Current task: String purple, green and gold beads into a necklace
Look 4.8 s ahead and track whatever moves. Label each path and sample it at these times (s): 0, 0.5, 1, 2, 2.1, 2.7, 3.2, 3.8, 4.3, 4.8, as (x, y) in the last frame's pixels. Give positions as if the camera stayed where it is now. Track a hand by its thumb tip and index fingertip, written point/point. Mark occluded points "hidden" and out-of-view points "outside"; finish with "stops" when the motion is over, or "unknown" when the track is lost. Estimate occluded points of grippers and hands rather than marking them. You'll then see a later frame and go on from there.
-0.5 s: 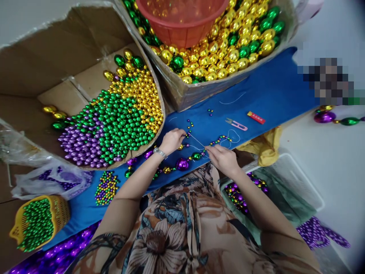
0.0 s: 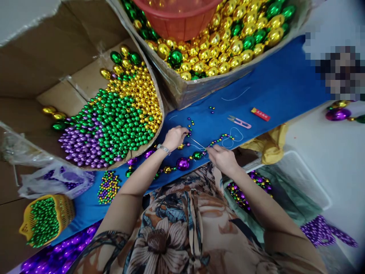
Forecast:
long beading needle: (198, 144) (198, 143) (197, 145) (196, 143) (196, 142) (195, 139) (194, 131) (193, 133) (183, 129) (194, 135)
left hand: (186, 134)/(188, 133) (185, 134)/(188, 133) (185, 134)/(187, 134) (184, 133)/(186, 135) (184, 133)/(186, 135) (190, 131)/(188, 130) (187, 124)/(186, 125) (188, 124)/(187, 127) (192, 131)/(192, 130) (183, 125)/(180, 125)
right hand: (210, 152)/(207, 150) (209, 152)/(206, 150) (209, 153)/(205, 151) (206, 152)/(203, 150) (206, 152)/(203, 149) (204, 147)/(201, 144) (197, 136)/(195, 134) (198, 137)/(196, 136) (197, 141)/(195, 136) (208, 143)/(202, 138)

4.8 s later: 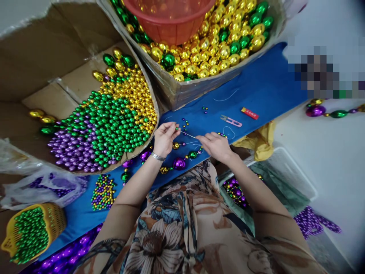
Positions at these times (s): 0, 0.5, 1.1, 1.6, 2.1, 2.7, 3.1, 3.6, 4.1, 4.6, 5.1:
long beading needle: (189, 135) (199, 119) (191, 131) (187, 137) (184, 127) (187, 138) (186, 138) (186, 139) (187, 137) (190, 137) (187, 136)
left hand: (178, 125)/(175, 125) (185, 131)/(183, 130) (182, 125)/(182, 129) (180, 127)/(180, 127) (185, 134)/(183, 131) (180, 141)/(181, 136) (182, 142)/(180, 136) (182, 142)/(180, 136) (182, 137)/(183, 133) (183, 141)/(184, 135) (184, 141)/(186, 137)
right hand: (203, 142)/(196, 137) (205, 136)/(202, 132) (200, 143)/(196, 138) (196, 147)/(190, 140) (191, 140)/(185, 130) (195, 145)/(190, 140) (194, 144)/(188, 139) (193, 144)/(186, 139) (197, 144)/(191, 138) (199, 144)/(193, 139) (192, 143)/(187, 134)

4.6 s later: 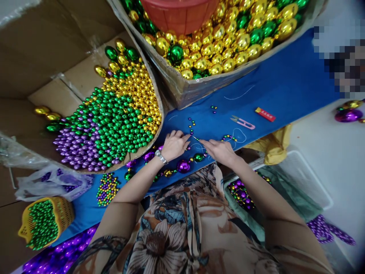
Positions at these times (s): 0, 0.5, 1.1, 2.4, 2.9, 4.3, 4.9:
long beading needle: (196, 139) (193, 137) (194, 131) (196, 129) (195, 134) stops
left hand: (189, 142)/(190, 136) (189, 143)/(192, 138) (184, 132)/(190, 125) (184, 134)/(191, 128) (184, 135)/(192, 129) (182, 137)/(189, 132) (181, 138)/(189, 132)
right hand: (205, 147)/(199, 140) (198, 145)/(193, 135) (204, 141)/(197, 132) (205, 138)/(198, 130) (205, 142)/(198, 134) (204, 143)/(200, 136) (201, 144)/(197, 137)

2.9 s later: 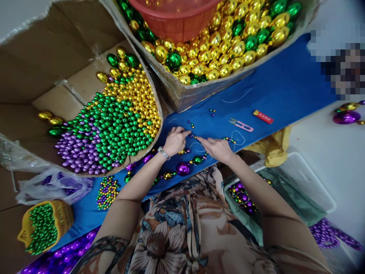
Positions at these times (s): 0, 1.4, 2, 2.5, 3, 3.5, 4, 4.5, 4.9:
long beading needle: (194, 137) (194, 138) (193, 139) (193, 139) (191, 138) (187, 134) (196, 133) stops
right hand: (204, 145)/(198, 137) (203, 146)/(199, 138) (200, 147)/(196, 140) (196, 145)/(194, 136) (194, 144)/(192, 134) (190, 143)/(187, 133) (201, 142)/(199, 133) (202, 141)/(199, 132) (197, 139)/(195, 129)

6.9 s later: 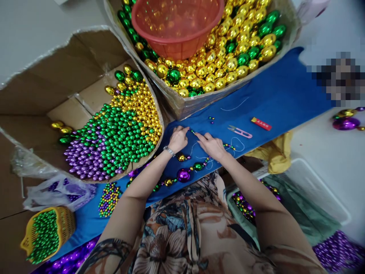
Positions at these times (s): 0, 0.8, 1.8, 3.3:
long beading needle: (193, 132) (191, 133) (190, 126) (197, 122)
left hand: (183, 136)/(189, 128) (184, 135)/(189, 131) (185, 119)/(183, 122) (204, 132)/(205, 131)
right hand: (198, 142)/(196, 133) (193, 142)/(193, 131) (197, 132)/(192, 127) (205, 138)/(201, 141)

